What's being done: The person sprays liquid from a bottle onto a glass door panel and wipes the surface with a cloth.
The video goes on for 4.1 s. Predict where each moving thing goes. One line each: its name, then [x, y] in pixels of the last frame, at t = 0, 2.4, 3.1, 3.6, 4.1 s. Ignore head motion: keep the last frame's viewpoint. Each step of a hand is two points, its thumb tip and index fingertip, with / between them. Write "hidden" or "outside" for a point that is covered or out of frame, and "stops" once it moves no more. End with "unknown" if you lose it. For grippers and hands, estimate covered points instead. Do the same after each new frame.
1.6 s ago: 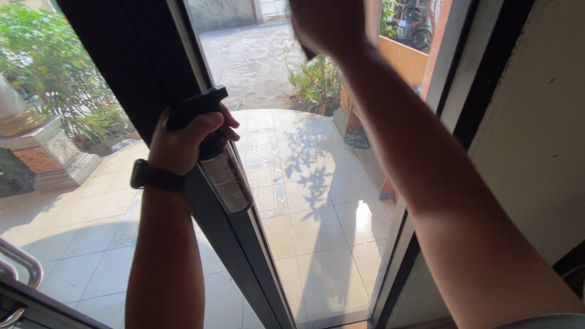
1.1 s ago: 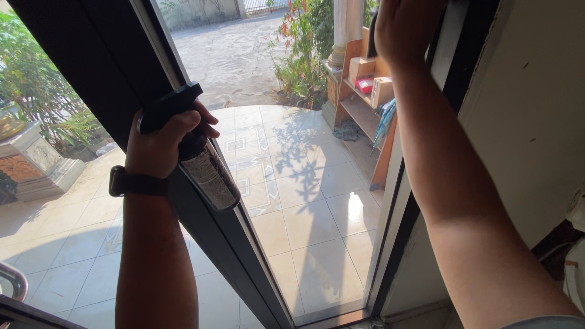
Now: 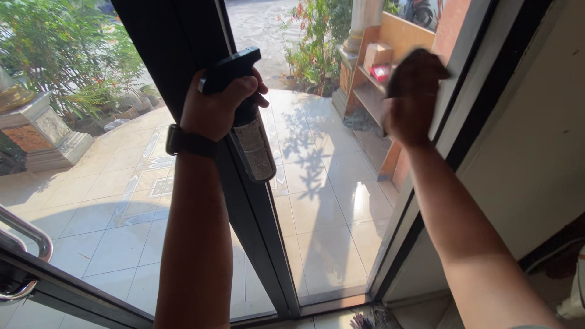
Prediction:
spray bottle with black trigger head: [246, 121] [235, 124] [239, 128] [234, 132] [242, 127]
gray cleaning cloth: [416, 73] [419, 30] [289, 85] [394, 80] hidden
left hand: [253, 80]/[257, 78] [240, 88]/[248, 86] [246, 94]/[251, 89] [241, 94]/[246, 93] [249, 89]/[254, 81]
right hand: [398, 91]/[404, 65] [436, 12]/outside [275, 116]/[274, 92] [381, 111]/[378, 83] outside

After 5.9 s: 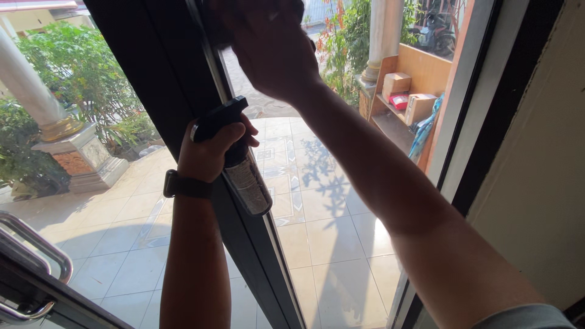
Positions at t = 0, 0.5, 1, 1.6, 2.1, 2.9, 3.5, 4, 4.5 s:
spray bottle with black trigger head: [238, 162] [235, 165] [240, 164] [241, 162] [237, 168] [240, 172] [251, 177] [257, 202] [261, 216]
gray cleaning cloth: [247, 18] [348, 29] [431, 37] [327, 97] [287, 73] [291, 134] [293, 171] [440, 107] [303, 201]
left hand: [241, 128]/[246, 121] [234, 133]/[243, 127] [243, 131]/[251, 126] [245, 131]/[252, 129] [243, 135]/[249, 132] [241, 140]/[249, 138] [255, 146]/[261, 142] [266, 175]/[271, 168] [272, 194]/[277, 188]

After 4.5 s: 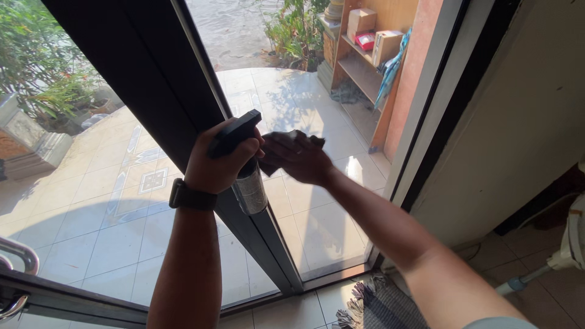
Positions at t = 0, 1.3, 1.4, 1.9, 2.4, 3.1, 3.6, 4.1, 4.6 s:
spray bottle with black trigger head: [245, 170] [246, 206] [256, 208] [348, 205] [416, 186] [338, 224] [351, 229] [296, 221] [258, 179]
gray cleaning cloth: [286, 148] [279, 6] [273, 67] [390, 155] [415, 221] [401, 222] [420, 227] [416, 163] [373, 81]
left hand: [255, 143]/[258, 136] [256, 180]/[257, 172] [266, 182]/[265, 170] [362, 178]/[354, 176] [427, 169]/[419, 165] [340, 203]/[334, 203] [353, 211]/[347, 209] [299, 200]/[296, 198] [262, 159]/[262, 156]
right hand: [281, 151]/[268, 143] [255, 45]/[242, 25] [268, 88]/[250, 74] [393, 168]/[383, 161] [415, 220]/[406, 211] [401, 227]/[392, 219] [419, 222]/[410, 215] [423, 163]/[425, 146] [343, 99]/[365, 80]

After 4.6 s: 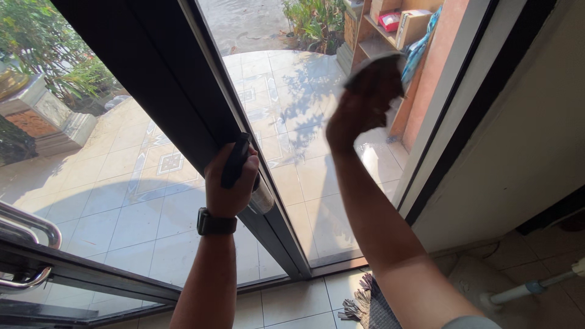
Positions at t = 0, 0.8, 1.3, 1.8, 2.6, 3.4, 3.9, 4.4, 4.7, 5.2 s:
spray bottle with black trigger head: [249, 178] [241, 169] [231, 171] [233, 174] [237, 168] [238, 169] [245, 161] [248, 166] [243, 169] [237, 179]
gray cleaning cloth: [377, 79] [438, 36] [336, 127] [362, 139] [394, 153] [389, 66] [401, 159] [396, 158] [303, 138] [417, 92]
left hand: [253, 159]/[254, 155] [247, 147]/[251, 142] [234, 150]/[239, 142] [235, 151]/[239, 142] [238, 148]/[239, 139] [239, 150]/[240, 142] [246, 145]/[247, 136] [252, 147]/[256, 137] [247, 150]/[252, 140] [239, 158]/[244, 149]
right hand: [344, 96]/[367, 78] [392, 57]/[428, 25] [337, 138]/[322, 130] [264, 40]/[264, 21] [374, 164]/[386, 153] [366, 79]/[378, 70] [390, 161]/[414, 153] [398, 151]/[410, 155] [298, 152]/[302, 141] [392, 113]/[415, 82]

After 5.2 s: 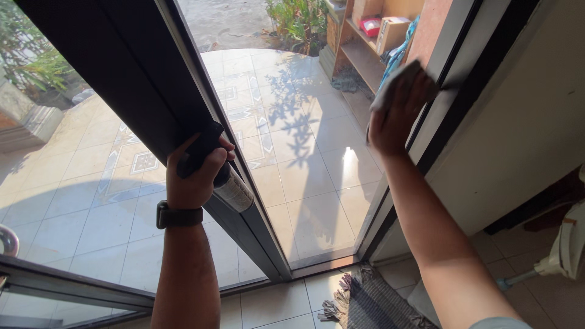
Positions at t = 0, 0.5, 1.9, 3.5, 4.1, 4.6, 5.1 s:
spray bottle with black trigger head: [219, 174] [262, 193] [275, 218] [287, 220] [296, 237] [300, 241] [294, 241]
gray cleaning cloth: [400, 90] [290, 152] [385, 143] [283, 42] [305, 93] [290, 172] [336, 134]
left hand: [222, 152]/[227, 142] [262, 164]/[260, 161] [283, 204]/[278, 196] [294, 207]/[287, 204] [297, 220]/[288, 216] [300, 228]/[292, 226] [295, 229]/[288, 226]
right hand: [376, 110]/[399, 80] [297, 153]/[274, 144] [371, 151]/[375, 133] [288, 62]/[278, 36] [324, 102]/[320, 94] [295, 174]/[279, 169] [344, 140]/[337, 131]

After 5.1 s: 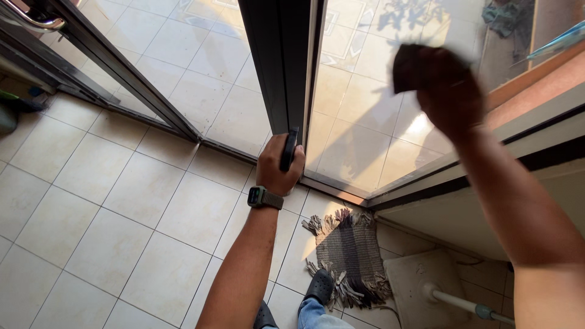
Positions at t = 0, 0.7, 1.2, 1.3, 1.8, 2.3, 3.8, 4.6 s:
spray bottle with black trigger head: [289, 157] [305, 139] [291, 127] [290, 126] [293, 126] [283, 127] [273, 138] [259, 137]
gray cleaning cloth: [422, 68] [398, 68] [387, 157] [366, 161] [421, 156] [349, 149] [394, 132] [346, 135]
left hand: [297, 146]/[293, 139] [319, 137]/[319, 126] [303, 133]/[309, 123] [300, 132]/[306, 123] [302, 132]/[308, 124] [294, 130]/[295, 121] [279, 137]/[280, 128] [267, 138]/[267, 127]
right hand: [427, 81]/[426, 64] [367, 80]/[382, 60] [401, 161]/[406, 153] [383, 165]/[380, 155] [422, 156]/[438, 161] [366, 150]/[364, 144] [392, 137]/[414, 138] [360, 136]/[368, 145]

